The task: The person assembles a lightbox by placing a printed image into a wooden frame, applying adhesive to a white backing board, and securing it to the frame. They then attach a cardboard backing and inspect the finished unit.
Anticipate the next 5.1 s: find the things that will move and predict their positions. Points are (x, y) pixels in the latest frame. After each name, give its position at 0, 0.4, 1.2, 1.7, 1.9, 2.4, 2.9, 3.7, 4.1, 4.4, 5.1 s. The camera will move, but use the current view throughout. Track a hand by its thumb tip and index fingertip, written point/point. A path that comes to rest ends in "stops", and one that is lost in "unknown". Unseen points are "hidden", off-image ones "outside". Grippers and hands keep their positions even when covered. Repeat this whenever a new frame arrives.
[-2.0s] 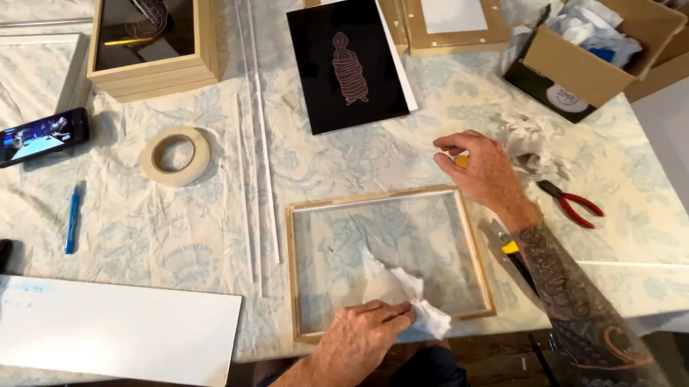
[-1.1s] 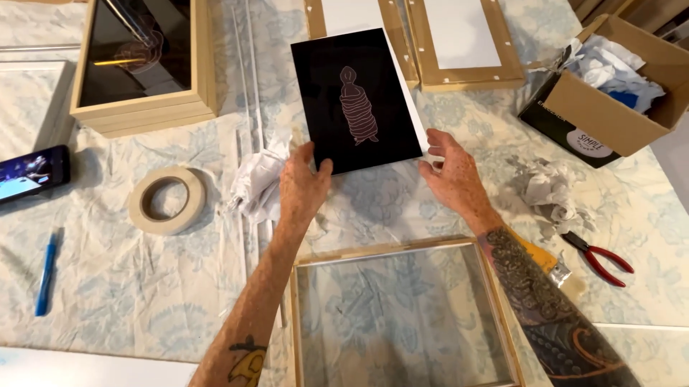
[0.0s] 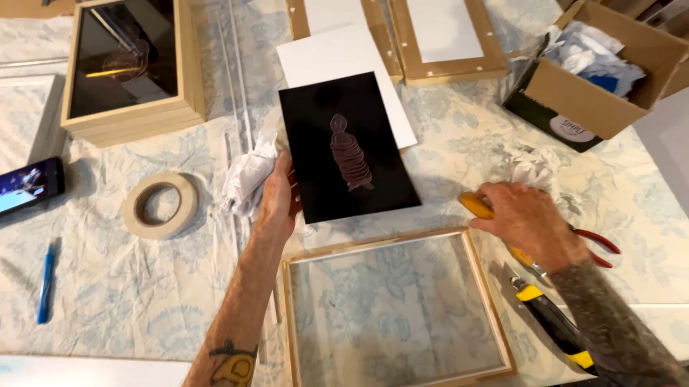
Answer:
black figure print with white back: (350, 147) (349, 151) (341, 143) (341, 145) (351, 150) (351, 151) (358, 150) (359, 160) (369, 158) (368, 156) (427, 144)
flat brush with yellow handle: (509, 236) (458, 160) (337, 185) (336, 168) (492, 90) (470, 73) (450, 50) (310, 67) (497, 41) (479, 106) (575, 186)
left hand: (284, 156)/(308, 162) (289, 166)/(308, 165) (300, 178)/(304, 167) (293, 170)/(307, 167) (286, 163)/(301, 165) (273, 167)/(307, 165) (296, 167)/(310, 163) (308, 180)/(310, 164) (309, 174)/(311, 164) (314, 160)/(316, 147) (362, 151)/(391, 142)
right hand: (472, 222)/(481, 200) (472, 132)/(471, 122) (358, 156)/(357, 144) (368, 134)/(369, 128) (526, 65)/(528, 61) (500, 51)/(529, 32) (490, 28)/(493, 27) (337, 43)/(339, 38) (542, 12)/outside (442, 59)/(442, 71) (532, 105)/(514, 129)

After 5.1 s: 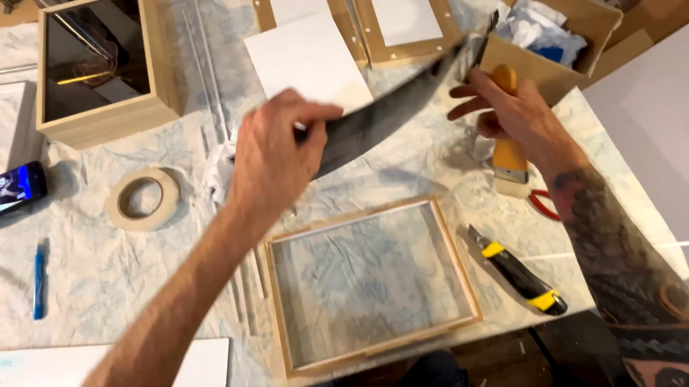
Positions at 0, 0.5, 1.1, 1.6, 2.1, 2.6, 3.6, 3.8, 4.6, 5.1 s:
black figure print with white back: (382, 116) (373, 266) (365, 286) (367, 284) (370, 285) (371, 283) (370, 283) (370, 283) (370, 283) (355, 290)
flat brush with yellow handle: (508, 140) (567, 276) (569, 351) (559, 357) (554, 355) (527, 336) (547, 323) (564, 285) (419, 151) (392, 167)
left hand: (317, 122)/(342, 113) (367, 329)/(363, 318) (368, 367)/(372, 357) (376, 367)/(378, 358) (374, 366)/(377, 361) (366, 369)/(368, 362) (274, 260)/(268, 251) (271, 261)/(269, 259) (269, 286)/(259, 263) (307, 381)/(281, 327)
right hand: (468, 72)/(459, 96) (518, 225)/(505, 234) (520, 295)/(504, 302) (513, 310)/(497, 316) (507, 312)/(489, 311) (486, 327)/(481, 310) (504, 308)/(495, 297) (571, 220)/(534, 254) (434, 149)/(460, 148) (282, 250)/(268, 249)

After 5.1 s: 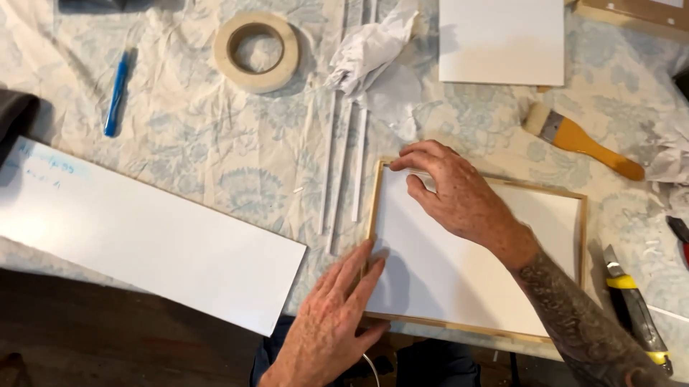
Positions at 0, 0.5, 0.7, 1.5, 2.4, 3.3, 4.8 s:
left hand: (383, 325)/(382, 261) (379, 323)/(377, 261) (379, 324)/(378, 261) (380, 324)/(371, 256) (379, 197)/(376, 186) (370, 204)/(368, 188) (382, 179)/(376, 177)
right hand: (414, 179)/(393, 171) (401, 188)/(384, 172) (401, 192)/(387, 172) (400, 187)/(391, 173) (406, 182)/(389, 169) (401, 181)/(388, 170) (609, 209)/(595, 195)

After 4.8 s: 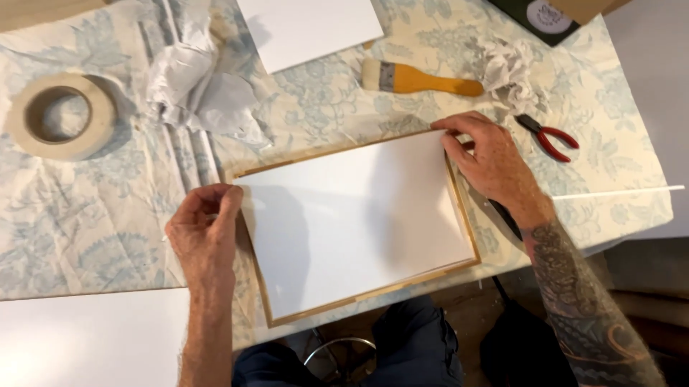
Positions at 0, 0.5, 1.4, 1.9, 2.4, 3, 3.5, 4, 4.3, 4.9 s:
left hand: (237, 192)/(231, 192) (237, 189)/(238, 188) (270, 245)/(269, 227) (262, 269)/(262, 248) (257, 270)/(254, 248) (259, 276)/(256, 250) (258, 275)/(258, 252) (262, 297)/(261, 251) (264, 295)/(261, 250) (274, 298)/(262, 243)
right hand: (446, 135)/(433, 126) (442, 135)/(435, 126) (461, 176)/(459, 153) (473, 179)/(464, 164) (476, 201)/(466, 165) (473, 205)/(465, 167) (472, 205)/(466, 169) (470, 205)/(464, 169) (468, 206)/(463, 169) (460, 209)/(455, 177)

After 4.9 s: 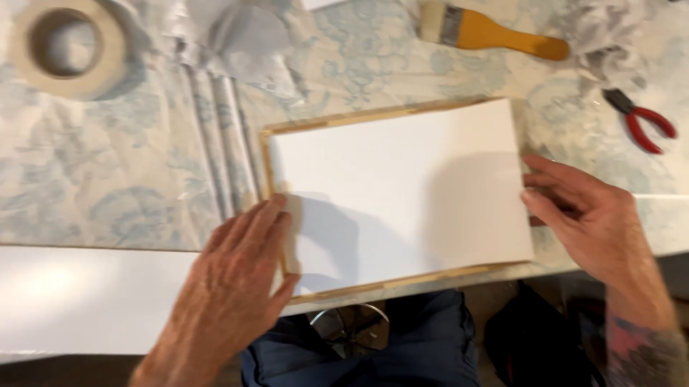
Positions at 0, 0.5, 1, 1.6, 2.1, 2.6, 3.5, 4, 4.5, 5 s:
left hand: (300, 275)/(291, 215) (299, 281)/(293, 215) (300, 278)/(294, 210) (299, 273)/(293, 204) (297, 276)/(292, 203) (298, 278)/(292, 204) (297, 279)/(292, 206) (311, 308)/(296, 212) (304, 307)/(288, 254) (309, 287)/(292, 286)
right hand: (526, 199)/(525, 159) (530, 204)/(521, 177) (528, 201)/(520, 177) (525, 198)/(518, 170) (526, 171)/(515, 139) (505, 147)/(504, 115) (538, 243)/(518, 211) (522, 266)/(520, 242) (519, 264)/(517, 245) (530, 283)/(512, 264)

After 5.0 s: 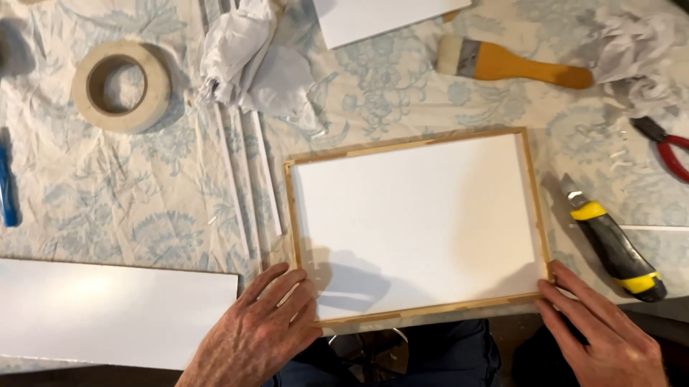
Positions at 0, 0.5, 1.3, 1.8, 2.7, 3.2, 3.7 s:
white backing board with brown-taped reverse: (385, 16) (385, 16) outside hidden outside outside outside
left hand: (321, 311)/(305, 309) (331, 331)/(310, 300) outside unknown
right hand: (550, 317)/(531, 296) (559, 312)/(543, 300) outside (463, 191)/(418, 88) outside outside outside

